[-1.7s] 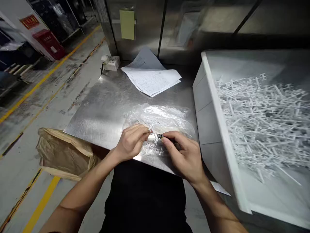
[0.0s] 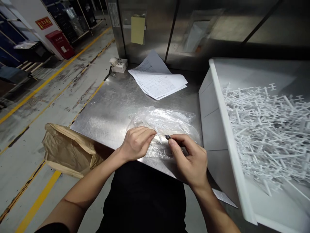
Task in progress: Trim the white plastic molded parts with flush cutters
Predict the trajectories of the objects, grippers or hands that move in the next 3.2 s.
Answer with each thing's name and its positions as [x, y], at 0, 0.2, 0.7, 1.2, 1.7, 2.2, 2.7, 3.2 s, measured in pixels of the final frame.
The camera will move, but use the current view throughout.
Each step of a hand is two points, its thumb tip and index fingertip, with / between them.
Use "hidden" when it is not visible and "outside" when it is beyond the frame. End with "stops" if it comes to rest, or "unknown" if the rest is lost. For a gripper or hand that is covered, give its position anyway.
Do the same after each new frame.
small metal cutters: [169, 138] [173, 137] [167, 141] [166, 141] [165, 144] [163, 140] [170, 137] [172, 136]
white plastic molded sprue: [159, 135] [149, 135] [62, 152] hidden hidden hidden hidden hidden
left hand: [152, 134]/[156, 136] [149, 139]/[150, 141] [61, 152]/[62, 153] [88, 104]/[89, 103] [95, 105]/[97, 106] [127, 118]/[126, 120] [145, 135]/[148, 133] [135, 145]/[135, 147]
right hand: [170, 139]/[168, 140] [174, 141]/[173, 138] [166, 142]/[166, 139] [164, 142]/[164, 139] [163, 147]/[162, 143] [162, 142]/[161, 141] [168, 139]/[167, 138] [169, 137]/[170, 135]

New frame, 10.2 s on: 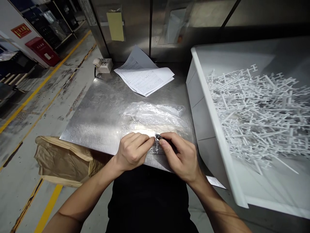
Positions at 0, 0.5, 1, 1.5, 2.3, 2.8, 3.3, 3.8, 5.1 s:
white plastic molded sprue: [156, 142] [157, 142] [157, 140] [148, 134] [149, 136] [149, 135] [149, 135] [150, 136] [155, 144]
left hand: [148, 140]/[155, 141] [149, 142]/[155, 141] [147, 141]/[154, 140] [143, 135]/[147, 139] [144, 136]/[147, 140] [145, 134]/[147, 139] [144, 134]/[147, 139] [146, 135]/[148, 137] [152, 144]/[153, 145]

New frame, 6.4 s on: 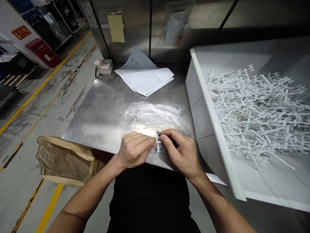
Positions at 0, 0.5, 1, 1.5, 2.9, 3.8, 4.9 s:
small metal cutters: [160, 134] [163, 134] [160, 137] [160, 136] [158, 138] [158, 140] [164, 135]
white plastic molded sprue: [157, 142] [157, 141] [157, 143] [158, 143] [149, 135] [150, 135] [153, 138]
left hand: [154, 143]/[156, 143] [153, 141]/[155, 142] [151, 141]/[157, 142] [154, 142]/[156, 143] [147, 136]/[148, 142] stops

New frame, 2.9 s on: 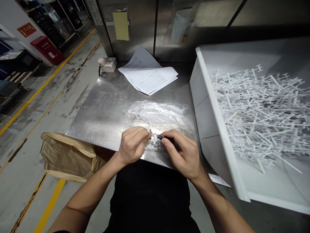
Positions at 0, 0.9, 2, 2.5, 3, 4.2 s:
small metal cutters: [161, 137] [161, 139] [167, 134] [169, 132] hidden [161, 138]
white plastic molded sprue: [152, 134] [153, 133] [156, 137] [82, 141] hidden hidden
left hand: [150, 135]/[151, 140] [150, 133]/[150, 138] [152, 134]/[152, 138] [83, 146]/[83, 142] [68, 155]/[67, 153] outside
right hand: [164, 138]/[160, 139] [164, 140]/[161, 140] [169, 135]/[165, 137] [171, 135]/[169, 131] unknown

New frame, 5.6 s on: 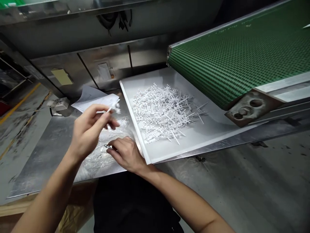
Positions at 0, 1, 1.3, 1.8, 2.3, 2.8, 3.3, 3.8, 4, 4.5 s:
small metal cutters: [108, 147] [113, 141] [111, 143] [109, 145] [109, 146] [109, 146] [112, 145] [109, 149] stops
white plastic molded sprue: [113, 107] [103, 151] [106, 150] [108, 151] [108, 153] [109, 153] stops
left hand: [111, 115]/[113, 113] [100, 152]/[106, 151] [104, 151]/[105, 152] [106, 153]/[107, 153] [106, 153]/[107, 156] [106, 154]/[108, 157] stops
right hand: [106, 150]/[108, 147] [111, 144]/[112, 142] [111, 146]/[109, 144] [110, 148]/[107, 147] [110, 149]/[106, 148] [110, 148]/[108, 148] [113, 146]/[114, 149] [109, 150]/[109, 151] stops

